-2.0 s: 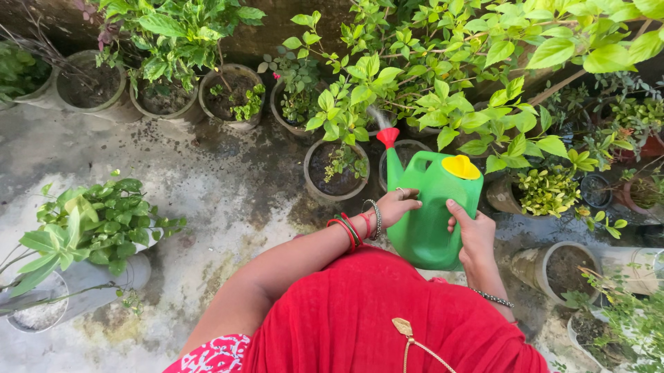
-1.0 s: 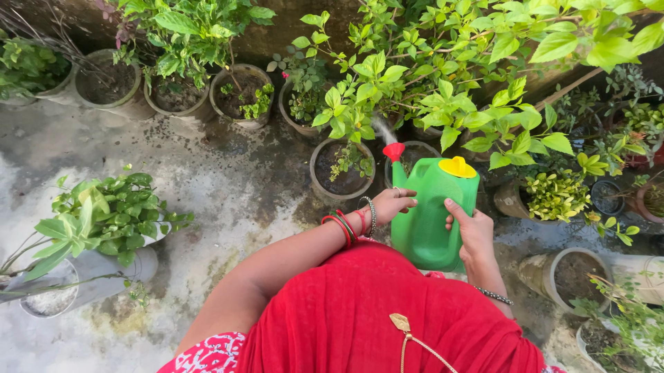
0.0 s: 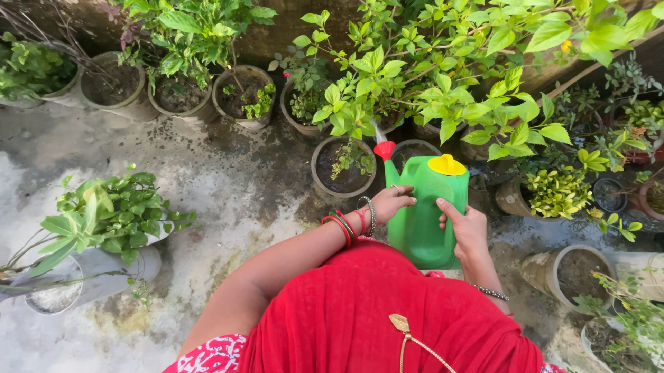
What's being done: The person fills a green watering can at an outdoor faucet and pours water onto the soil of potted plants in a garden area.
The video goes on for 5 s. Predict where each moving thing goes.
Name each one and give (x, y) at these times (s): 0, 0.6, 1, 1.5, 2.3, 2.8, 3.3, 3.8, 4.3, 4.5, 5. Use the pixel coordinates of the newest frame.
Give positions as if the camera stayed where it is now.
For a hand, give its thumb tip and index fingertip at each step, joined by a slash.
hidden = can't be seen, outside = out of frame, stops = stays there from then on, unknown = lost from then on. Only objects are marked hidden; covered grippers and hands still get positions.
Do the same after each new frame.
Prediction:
green watering can with red spout and yellow cap: (428, 208) (432, 201) (432, 200) (442, 201) (445, 207) (426, 225) (351, 204) (318, 180) (323, 159) (318, 153) (285, 135)
left hand: (413, 201)/(411, 189) (411, 200)/(409, 188) (415, 199)/(412, 187) (415, 200)/(413, 188) (416, 207)/(412, 196) (399, 210)/(396, 198) (330, 205)/(336, 191) (301, 196)/(308, 183) (303, 179)/(313, 171) (300, 172)/(309, 164) (277, 151)/(278, 143)
right hand: (439, 203)/(441, 206) (442, 193)/(443, 196) (447, 190)/(447, 193) (453, 192)/(454, 194) (455, 199)/(456, 201) (439, 226)/(444, 230) (368, 191)/(367, 197) (326, 159)/(324, 166) (325, 137)/(322, 146) (311, 131)/(312, 141) (273, 110)/(280, 121)

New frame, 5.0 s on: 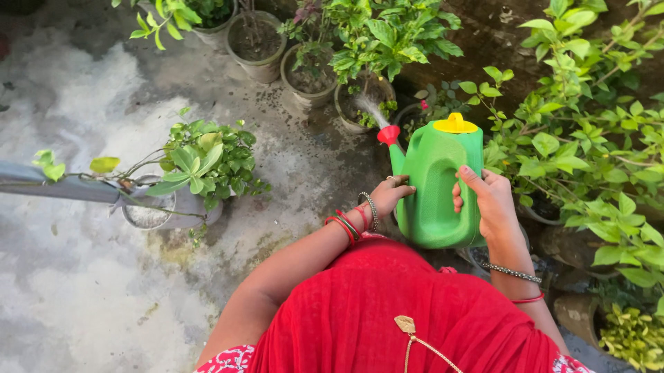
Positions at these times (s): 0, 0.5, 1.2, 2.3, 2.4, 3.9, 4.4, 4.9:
green watering can with red spout and yellow cap: (439, 182) (445, 174) (438, 171) (305, 164) (303, 161) (292, 173) (289, 170) (280, 164)
left hand: (413, 188)/(409, 176) (413, 183)/(414, 177) (410, 177)/(412, 171) (281, 167)/(285, 160) (277, 165)/(276, 160) (261, 173)/(256, 161) (259, 170)/(260, 159) (247, 160)/(249, 156)
right hand: (463, 168)/(458, 177) (462, 154)/(458, 165) (457, 149)/(451, 159) (304, 149)/(313, 154) (299, 147)/(309, 153) (287, 171)/(299, 175) (280, 173)/(295, 176) (268, 166)/(285, 169)

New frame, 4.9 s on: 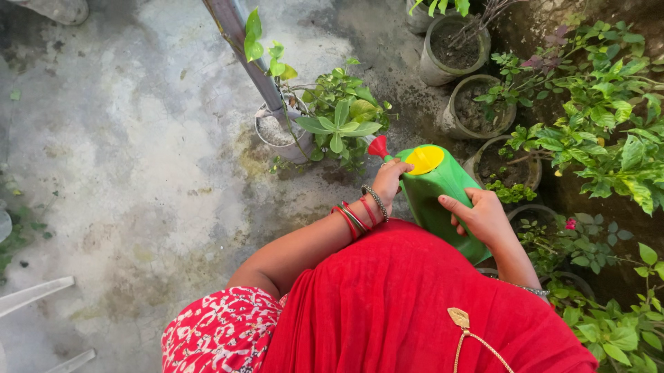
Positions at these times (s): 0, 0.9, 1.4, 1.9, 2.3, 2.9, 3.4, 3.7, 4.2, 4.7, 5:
green watering can with red spout and yellow cap: (441, 198) (498, 223) (561, 273) (572, 266) (568, 259) (564, 254) (567, 188) (575, 174) (570, 170) stops
left hand: (409, 167)/(408, 162) (477, 204)/(474, 200) (533, 260)/(523, 246) (533, 263)/(525, 251) (534, 257)/(529, 245) (535, 253)/(531, 243) (512, 208)/(513, 201) (507, 202)/(508, 194) stops
right hand: (442, 200)/(451, 211) (526, 219)/(518, 230) (588, 268)/(588, 273) (614, 263)/(608, 268) (610, 257)/(599, 260) (596, 244)/(586, 250) (605, 179)/(595, 186) (613, 158)/(602, 166) (612, 154)/(601, 165) (606, 150)/(596, 161) (607, 150)/(596, 161)

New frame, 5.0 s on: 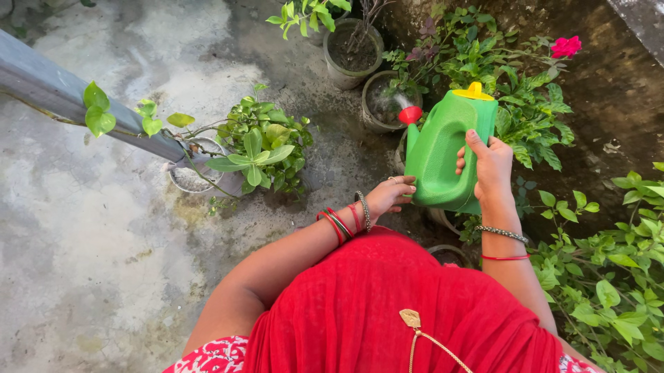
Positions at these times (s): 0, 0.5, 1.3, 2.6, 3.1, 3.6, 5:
green watering can with red spout and yellow cap: (450, 148) (448, 152) (429, 105) (442, 53) (438, 47) stops
left hand: (413, 189)/(415, 179) (409, 185)/(414, 178) (395, 156)/(400, 148) (437, 118)/(421, 101) (436, 122)/(419, 104) stops
right hand: (470, 130)/(466, 141) (469, 132)/(466, 143) (443, 82)/(442, 94) (445, 27)/(446, 39) (440, 22)/(442, 32) (437, 24)/(439, 34) (444, 23)/(446, 34)

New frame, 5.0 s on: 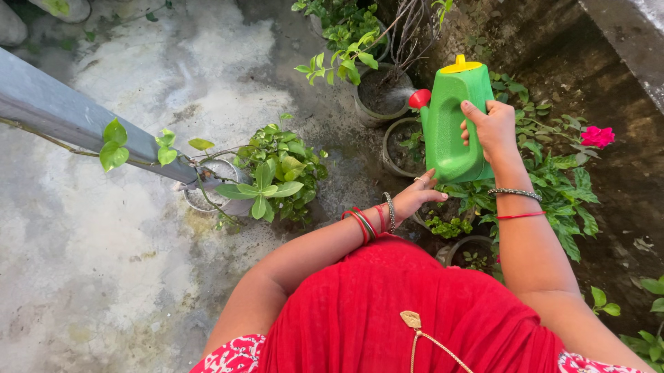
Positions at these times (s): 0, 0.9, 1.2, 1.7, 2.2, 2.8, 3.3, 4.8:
green watering can with red spout and yellow cap: (456, 123) (471, 152) (485, 182) (489, 238) (475, 296) (505, 366) outside outside
left hand: (444, 196)/(432, 169) (438, 218)/(431, 189) (435, 227)/(430, 197) (425, 250)/(430, 240) (427, 314)/(436, 315) (446, 358)/(450, 355) outside outside
right hand: (464, 102)/(465, 112) (492, 133)/(490, 147) (513, 168)/(509, 180) (529, 252)/(522, 258) (495, 299)/(492, 306) outside outside outside

